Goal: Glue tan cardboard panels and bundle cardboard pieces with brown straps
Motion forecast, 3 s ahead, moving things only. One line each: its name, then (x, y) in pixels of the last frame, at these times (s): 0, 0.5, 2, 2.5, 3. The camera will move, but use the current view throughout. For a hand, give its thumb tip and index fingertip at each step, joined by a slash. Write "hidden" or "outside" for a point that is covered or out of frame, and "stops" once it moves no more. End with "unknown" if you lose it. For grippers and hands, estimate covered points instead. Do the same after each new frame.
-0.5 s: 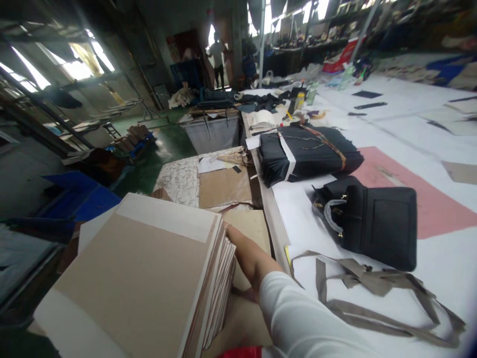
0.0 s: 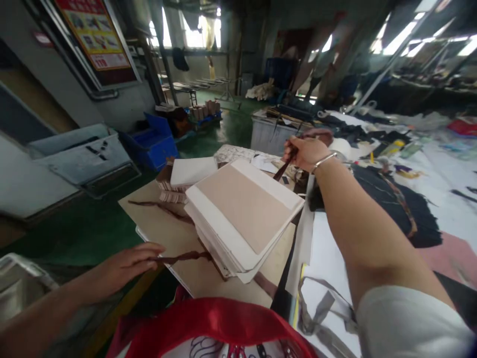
brown fabric strap: (283, 169) (217, 187) (183, 211) (190, 200) (178, 189)
left hand: (153, 263)/(161, 254) (158, 239)/(158, 251) (162, 255)/(171, 259) (184, 219)/(189, 219) (182, 221)/(188, 219)
right hand: (286, 140)/(284, 150) (206, 192)/(208, 196) (188, 204)/(193, 198) (193, 209)/(192, 206) (188, 207)/(186, 204)

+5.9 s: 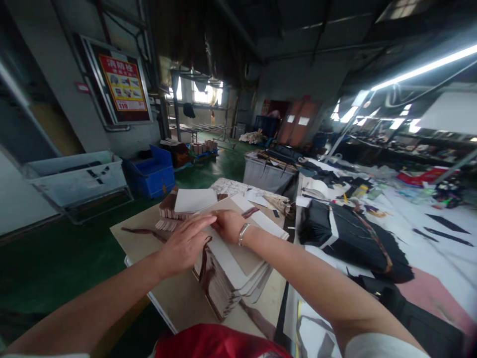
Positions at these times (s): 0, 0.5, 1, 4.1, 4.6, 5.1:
brown fabric strap: (204, 257) (197, 220) (201, 219) (277, 194) (260, 184) (238, 171)

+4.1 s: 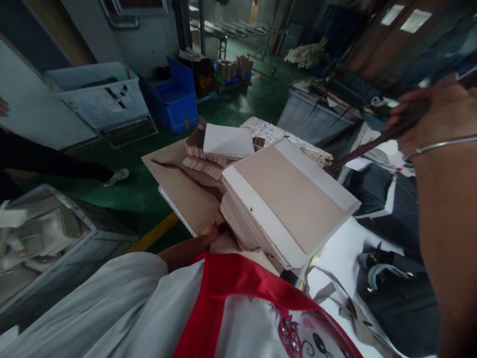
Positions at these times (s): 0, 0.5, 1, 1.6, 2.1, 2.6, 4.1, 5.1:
brown fabric strap: (365, 149) (350, 127) (328, 97) (269, 145) (256, 159) (291, 167) (280, 168) (267, 188)

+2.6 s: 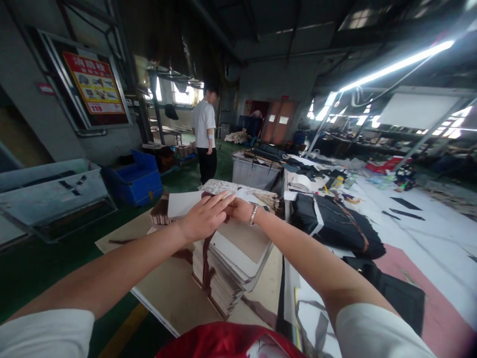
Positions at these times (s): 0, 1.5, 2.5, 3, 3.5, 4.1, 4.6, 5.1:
brown fabric strap: (226, 212) (221, 214) (213, 230) (226, 228) (216, 233) (219, 231) (223, 229) (241, 211)
left hand: (222, 219)/(223, 218) (214, 223)/(219, 221) (226, 222)/(223, 223) (218, 232)/(216, 237) (218, 233)/(209, 235) (210, 236)/(203, 238) (222, 221)/(212, 236) unknown
right hand: (222, 207)/(219, 212) (222, 212)/(223, 217) (224, 227)/(232, 233) (234, 230)/(244, 235) (216, 224)/(227, 236) (227, 231)/(236, 236) (227, 235)/(238, 240) (234, 227)/(244, 230)

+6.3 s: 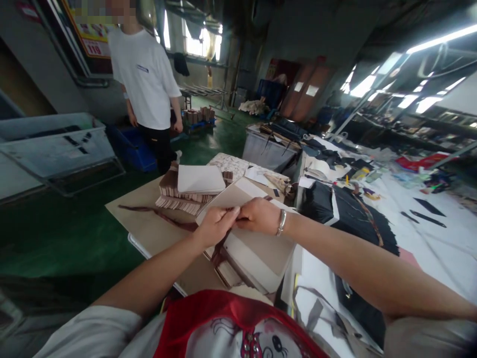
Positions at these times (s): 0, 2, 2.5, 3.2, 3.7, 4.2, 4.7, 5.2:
brown fabric strap: (231, 224) hidden hidden (237, 215) (241, 216) (243, 218) stops

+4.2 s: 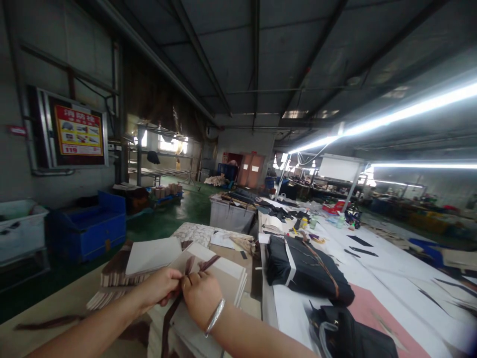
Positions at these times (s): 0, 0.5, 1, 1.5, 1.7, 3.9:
brown fabric strap: (185, 278) (185, 278) (189, 281) (196, 278) (194, 287) hidden
brown fabric strap: (56, 322) (56, 322) (56, 322) (56, 322) (56, 322) (87, 309)
left hand: (181, 287)/(180, 290) (184, 287)/(186, 290) (181, 292)/(188, 290) (187, 290)/(191, 293) (187, 292)/(188, 296) (122, 312)/(118, 316)
right hand: (183, 290)/(183, 286) (193, 282)/(188, 284) unknown

